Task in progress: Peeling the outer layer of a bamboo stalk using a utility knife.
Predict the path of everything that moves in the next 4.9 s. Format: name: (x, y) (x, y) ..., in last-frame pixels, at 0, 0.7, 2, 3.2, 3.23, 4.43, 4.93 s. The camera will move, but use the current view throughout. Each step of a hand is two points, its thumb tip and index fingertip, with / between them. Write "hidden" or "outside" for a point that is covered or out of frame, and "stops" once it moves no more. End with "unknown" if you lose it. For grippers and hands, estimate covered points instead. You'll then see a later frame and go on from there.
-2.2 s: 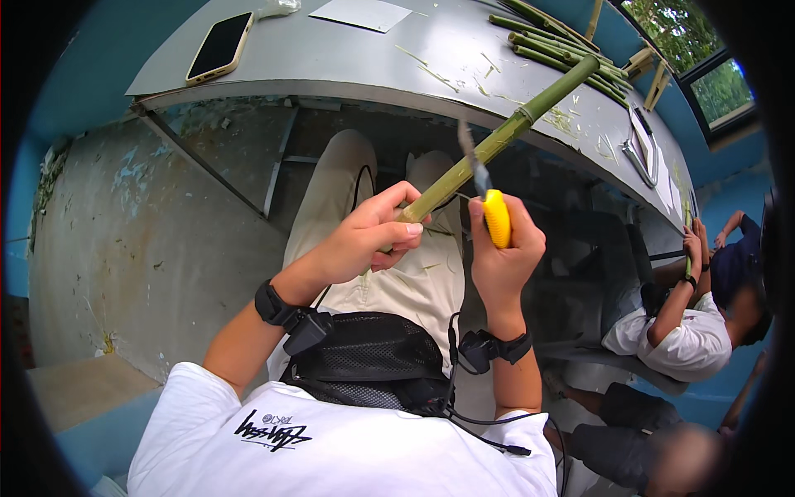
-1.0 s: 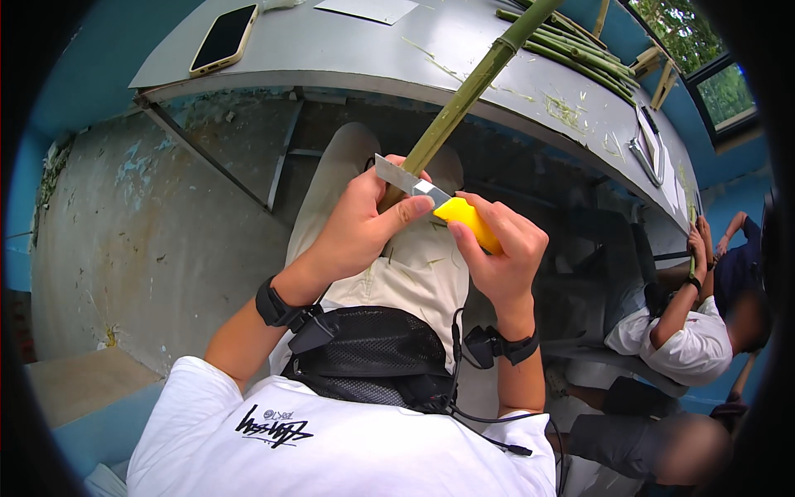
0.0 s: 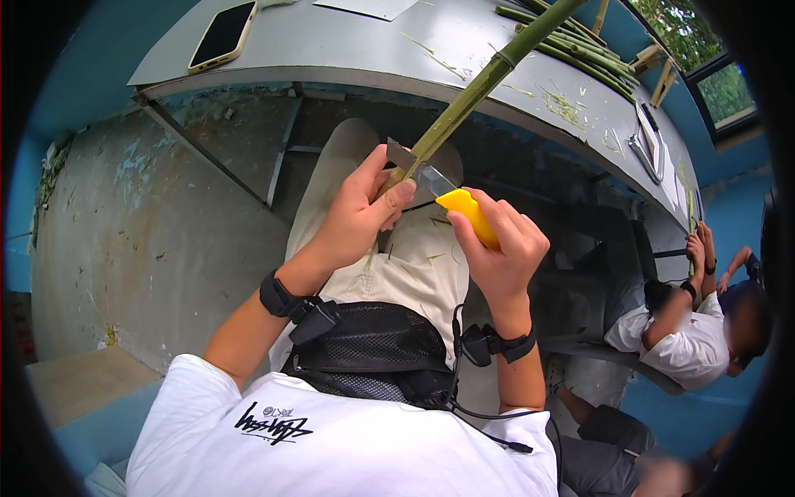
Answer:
green bamboo stalk: (450, 122) (442, 124) (442, 124) (441, 138) (441, 137) (450, 134) (436, 138)
yellow utility knife: (455, 201) (447, 209) (453, 203) (459, 213) (459, 212) (484, 196) (475, 200)
left hand: (414, 190)/(414, 161) (418, 197)/(410, 187) (409, 187)/(405, 153) (432, 198)/(401, 166) (430, 197)/(401, 166) (407, 180)/(417, 158) (399, 174)/(409, 161)
right hand: (449, 214)/(468, 191) (440, 220)/(460, 194) (446, 215)/(468, 194) (447, 223)/(474, 199) (447, 223)/(475, 199) (472, 206)/(495, 188) (465, 212)/(485, 191)

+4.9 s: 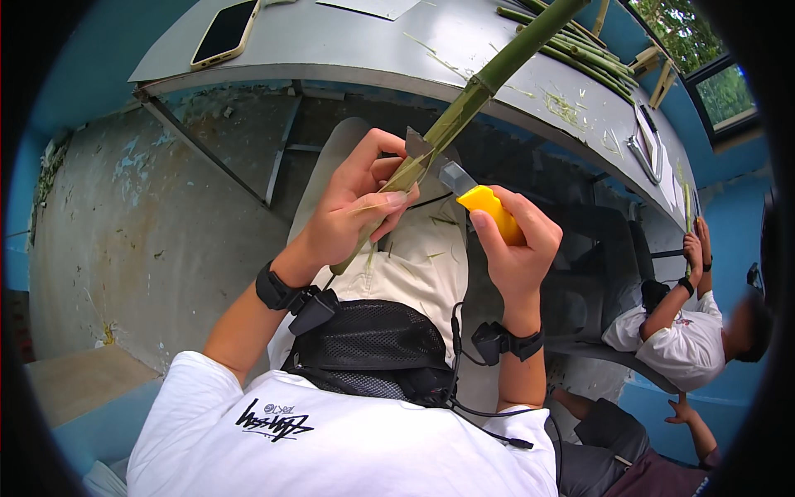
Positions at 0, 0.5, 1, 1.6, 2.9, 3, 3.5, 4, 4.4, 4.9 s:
green bamboo stalk: (439, 137) (423, 138) (424, 137) (413, 148) (392, 165) (392, 164) (394, 159) (404, 172) (399, 172) (398, 177)
yellow utility knife: (476, 199) (460, 203) (461, 200) (462, 201) (462, 206) (459, 207) (456, 194) (448, 203) stops
left hand: (401, 172)/(411, 159) (410, 176)/(422, 153) (429, 190)/(423, 169) (434, 182)/(394, 181) (424, 179)/(387, 179) (426, 182)/(375, 190) (431, 183)/(371, 192) (429, 192)/(385, 191) (422, 188)/(404, 176) (427, 200)/(410, 178)
right hand: (466, 211)/(485, 190) (453, 216)/(473, 192) (452, 214)/(471, 189) (452, 213)/(477, 189) (450, 216)/(476, 191) (449, 217)/(475, 192) (444, 207)/(470, 195) (436, 216)/(451, 217) (440, 216)/(456, 220) (435, 220)/(452, 222)

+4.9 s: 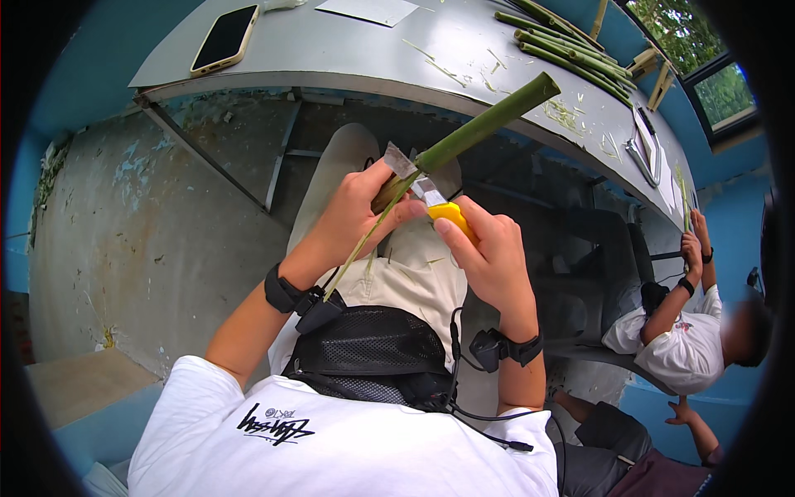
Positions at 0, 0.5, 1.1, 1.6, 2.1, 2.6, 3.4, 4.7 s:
green bamboo stalk: (397, 184) (394, 181) (387, 169) (400, 166) (412, 154) (420, 155) (404, 167) (398, 174)
yellow utility knife: (443, 212) (443, 210) (459, 205) (448, 209) (449, 209) stops
left hand: (426, 207)/(409, 184) (420, 194)/(405, 184) (409, 179)/(400, 177) (408, 185)/(421, 156) (413, 198)/(430, 170) (424, 199)/(427, 175) (416, 197)/(393, 186) (428, 196)/(385, 191)
right hand: (434, 226)/(451, 228) (435, 222)/(455, 224) (448, 217)/(458, 219) (443, 222)/(456, 212) (444, 222)/(453, 206) stops

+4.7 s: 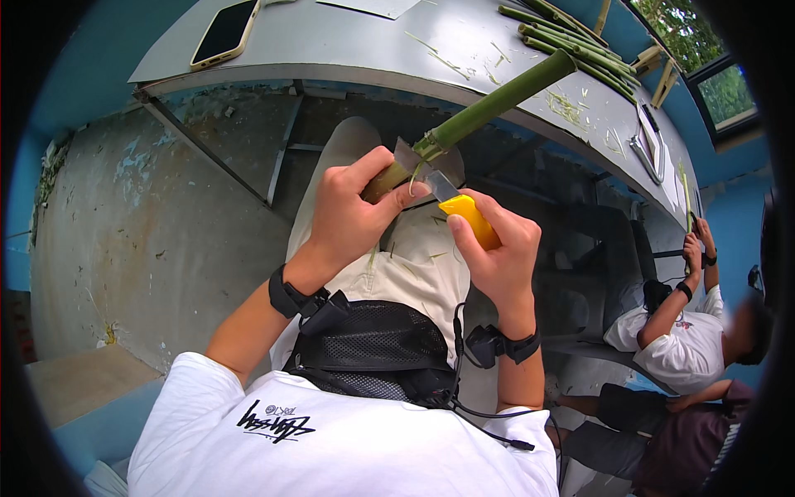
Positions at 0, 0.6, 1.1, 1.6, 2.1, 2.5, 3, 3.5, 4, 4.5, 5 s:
left hand: (431, 190)/(388, 185) (427, 189)/(394, 180) (419, 189)/(409, 168) (435, 197)/(393, 178) (425, 181)/(389, 176) (410, 175)/(410, 172) (425, 197)/(432, 166) (436, 201)/(415, 189) (437, 199)/(393, 191) (428, 196)/(372, 198) (423, 187)/(380, 213)

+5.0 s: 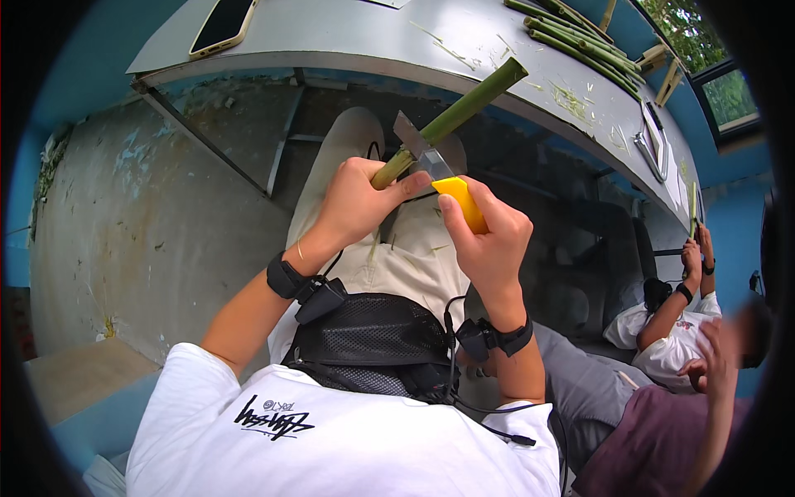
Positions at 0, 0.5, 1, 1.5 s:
left hand: (427, 178)/(382, 204) (407, 170)/(413, 151) (430, 193)/(432, 156) (436, 185)/(409, 171)

